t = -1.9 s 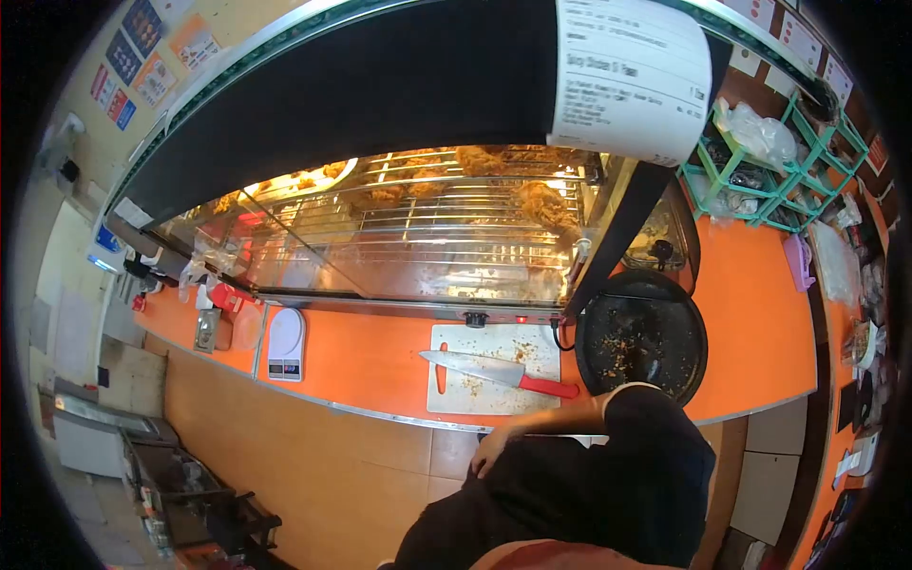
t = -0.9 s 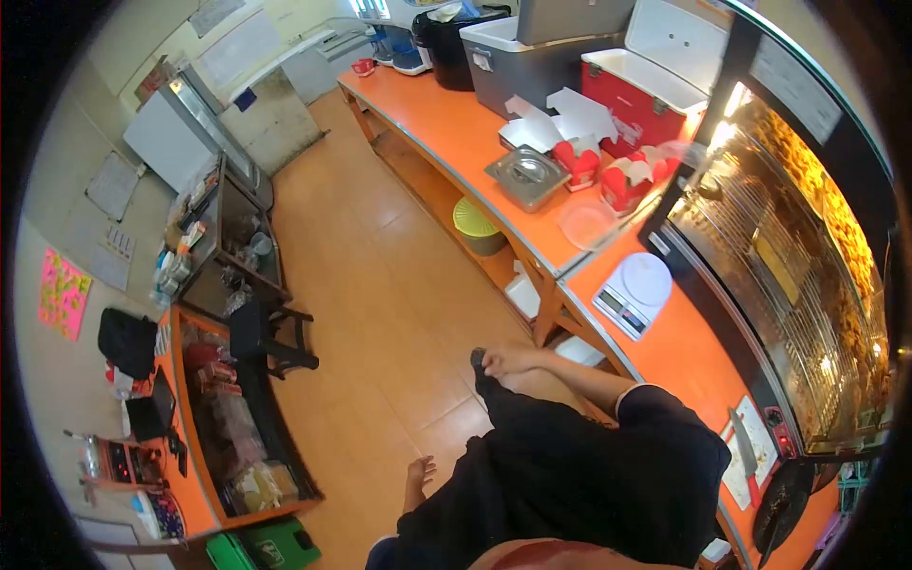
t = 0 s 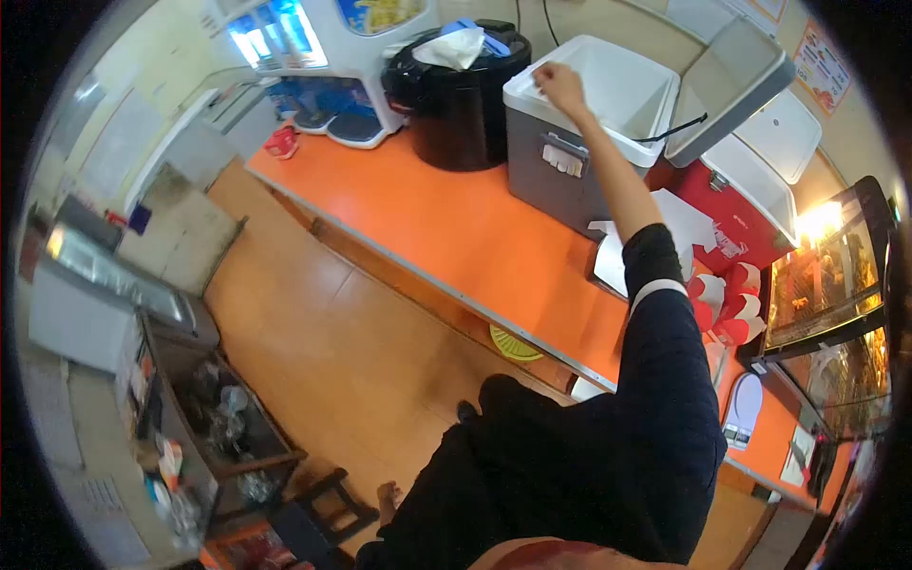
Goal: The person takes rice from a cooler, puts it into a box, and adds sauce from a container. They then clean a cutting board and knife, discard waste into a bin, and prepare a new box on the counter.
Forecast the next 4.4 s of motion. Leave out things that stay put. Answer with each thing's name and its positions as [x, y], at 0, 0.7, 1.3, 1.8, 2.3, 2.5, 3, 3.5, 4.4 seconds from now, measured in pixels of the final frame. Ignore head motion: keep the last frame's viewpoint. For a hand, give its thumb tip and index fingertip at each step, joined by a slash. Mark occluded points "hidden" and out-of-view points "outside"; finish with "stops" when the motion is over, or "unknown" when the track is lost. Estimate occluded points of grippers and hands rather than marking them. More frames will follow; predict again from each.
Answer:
white paper-wrapped rice portion: hidden [611, 136] [593, 109] [516, 237] [507, 466] [518, 451] [557, 399] [549, 388] [508, 543]
red and white paper takeaway box: hidden hidden hidden hidden [599, 395] [599, 395] [599, 393] [598, 394] [605, 543]
left hand: [391, 480]/[396, 483] [381, 349]/[384, 351] [376, 265]/[379, 270] [490, 293]/[495, 302] [553, 420]/[555, 413] [574, 420]/[576, 413] [591, 407]/[588, 405] [591, 404]/[589, 403] [580, 530]/[578, 529]
right hand: [536, 77]/[538, 77] [591, 106]/[602, 110] [578, 86]/[597, 72] [539, 242]/[565, 218] [551, 472]/[540, 468] [553, 455]/[547, 454] [588, 415]/[579, 416] [583, 403]/[577, 401] [551, 543]/[537, 540]

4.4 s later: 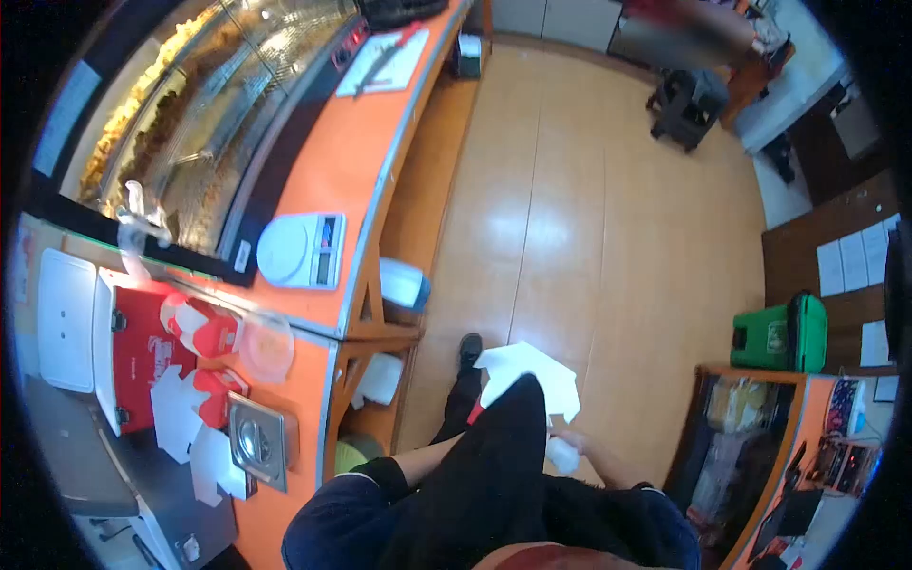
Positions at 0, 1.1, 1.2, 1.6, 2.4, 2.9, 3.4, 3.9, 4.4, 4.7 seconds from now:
white paper-wrapped rice portion: [561, 455] [574, 15] outside outside outside stops
red and white paper takeaway box: [524, 382] outside outside outside outside outside outside outside stops
left hand: [503, 437]/[508, 430] outside outside outside outside outside outside outside outside outside
right hand: [544, 427]/[543, 445] outside outside outside outside outside outside stops

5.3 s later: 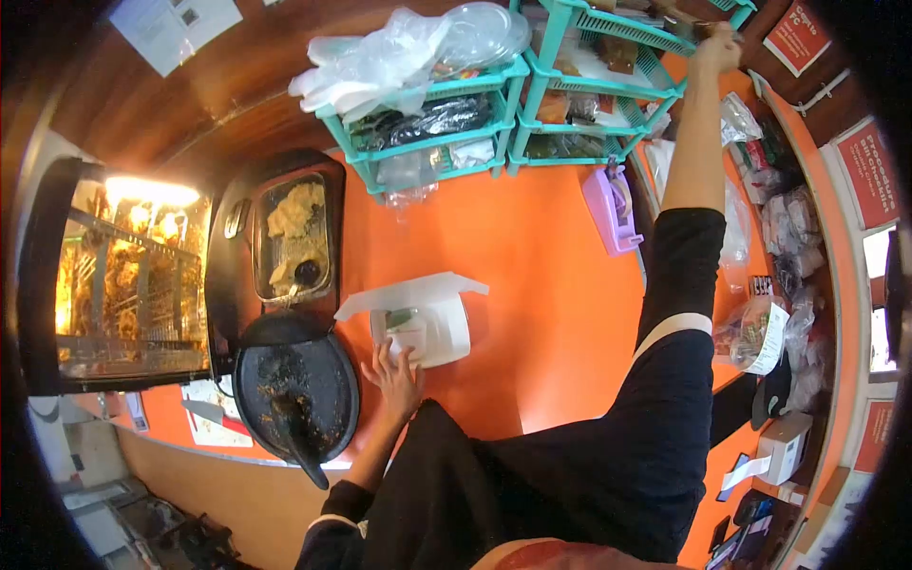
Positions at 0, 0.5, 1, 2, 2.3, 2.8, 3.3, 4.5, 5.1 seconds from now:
brown sauce packet: [690, 28] [407, 343] hidden hidden hidden hidden [406, 311] stops
black mesh food cover: [282, 242] [282, 242] [282, 242] [282, 242] [290, 246] [270, 248] [201, 237] [191, 254] [232, 277]
small black serving spoon: [305, 274] [305, 274] [305, 274] [305, 274] [305, 274] [305, 274] [303, 267] [282, 270] [441, 346]
left hand: [419, 370]/[410, 350] [401, 416]/[399, 405] [284, 467]/[281, 465] [239, 463]/[240, 460] [234, 454]/[236, 449] [225, 368]/[238, 357] [169, 314]/[183, 294] [161, 316]/[178, 300] [201, 328]/[213, 325]
right hand: [711, 22]/[708, 31] [394, 356]/[397, 347] [371, 343]/[366, 329] [284, 351]/[299, 337] [341, 267]/[353, 265] [341, 274]/[332, 269] [284, 279]/[304, 277] [277, 280]/[279, 286] [436, 365]/[434, 368]

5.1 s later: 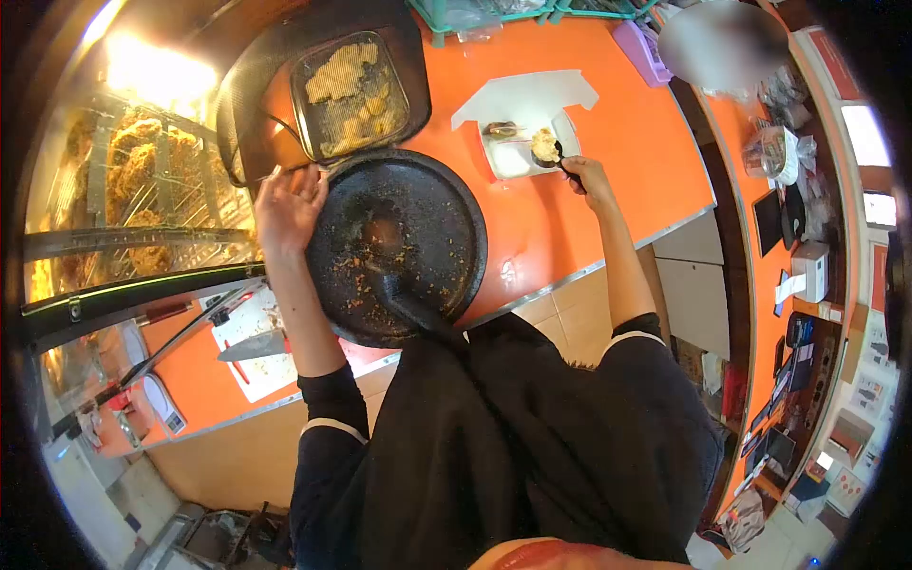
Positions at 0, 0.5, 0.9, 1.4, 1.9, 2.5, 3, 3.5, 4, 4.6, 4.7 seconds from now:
red and white paper takeaway box: [524, 128] [531, 125] [528, 126] [528, 127] [528, 127] [528, 127] [523, 101] [510, 64] stops
black mesh food cover: [325, 88] [360, 96] [360, 96] [360, 96] [334, 93] [350, 110] [373, 82] [385, 61] [343, 83] [331, 100] [331, 100]
small black serving spoon: [553, 152] [566, 157] [559, 154] [526, 155] [433, 191] [355, 114] stops
left hand: [273, 169]/[291, 162] [514, 182]/[510, 176] [520, 179]/[513, 164] [444, 193]/[439, 184] [341, 171]/[353, 166] [364, 197]/[375, 194] [507, 133]/[509, 136] [457, 107]/[457, 80] [424, 78]/[416, 66] [496, 42]/[490, 12] [531, 51]/[539, 14]
right hand: [564, 162]/[561, 167] [578, 165]/[575, 170] [569, 165]/[566, 172] [546, 178]/[545, 171] [459, 194]/[453, 199] [537, 162]/[539, 165] [572, 112]/[572, 116] [600, 100]/[599, 103] [628, 172]/[625, 173] [765, 237]/[763, 237] [774, 238]/[772, 240]

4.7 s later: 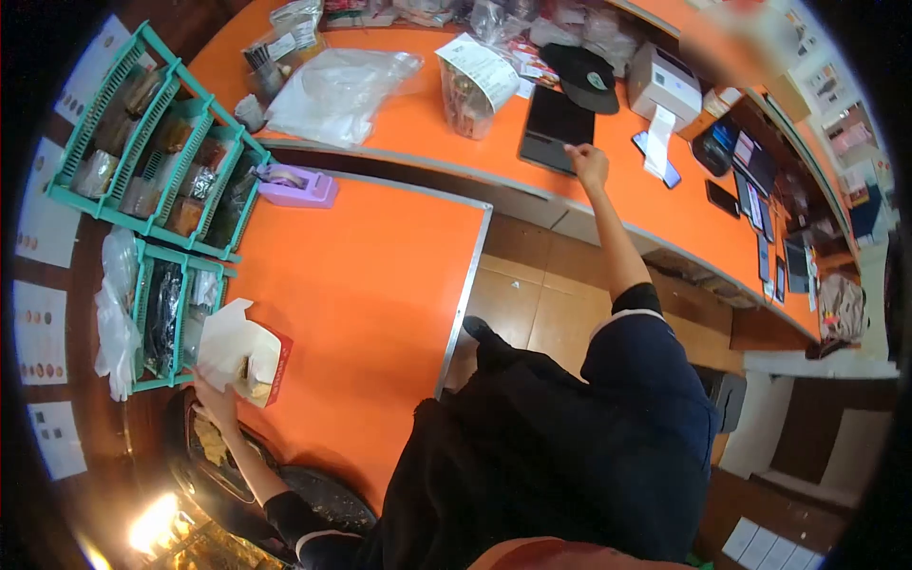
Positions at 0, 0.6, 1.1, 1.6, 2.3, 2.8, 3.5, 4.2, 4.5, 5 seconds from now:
left hand: [222, 385]/[194, 367] [260, 334]/[228, 318] [365, 319]/[333, 309] [402, 340]/[378, 334] [417, 528]/[390, 528] [496, 564]/[486, 569] outside outside outside outside
right hand: [570, 152]/[571, 155] [474, 54]/[479, 43] [392, 94]/[398, 89] [359, 102]/[356, 95] [394, 527]/[414, 536] outside outside outside outside outside

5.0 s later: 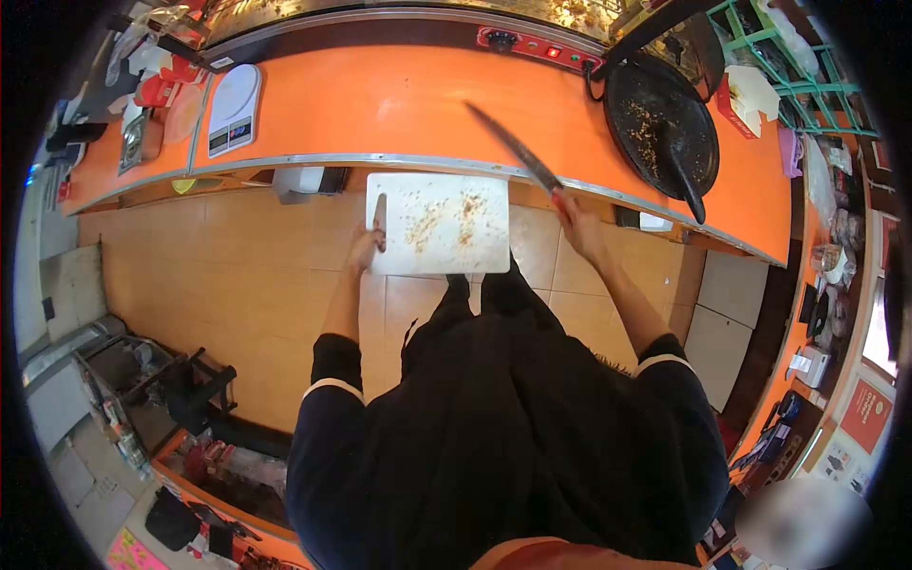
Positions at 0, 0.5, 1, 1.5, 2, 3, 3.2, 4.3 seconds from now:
white plastic cutting board: [439, 224] [434, 212] [413, 205] [403, 206] [414, 208] [407, 208] [390, 206] [364, 215]
large red-handled knife: [524, 154] [512, 84] [456, 149] [411, 103] [451, 140] [448, 98] [422, 173] [382, 169]
left hand: [381, 236]/[379, 228] [372, 220]/[370, 210] [352, 221]/[349, 210] [346, 228]/[343, 216] [355, 226]/[352, 215] [349, 222]/[347, 214] [335, 225]/[332, 217] [307, 228]/[307, 222]
right hand: [560, 212]/[560, 189] [537, 130]/[535, 109] [525, 173]/[510, 154] [474, 124]/[460, 107] [516, 177]/[504, 156] [500, 144]/[491, 123] [489, 182]/[474, 163] [454, 178]/[439, 161]

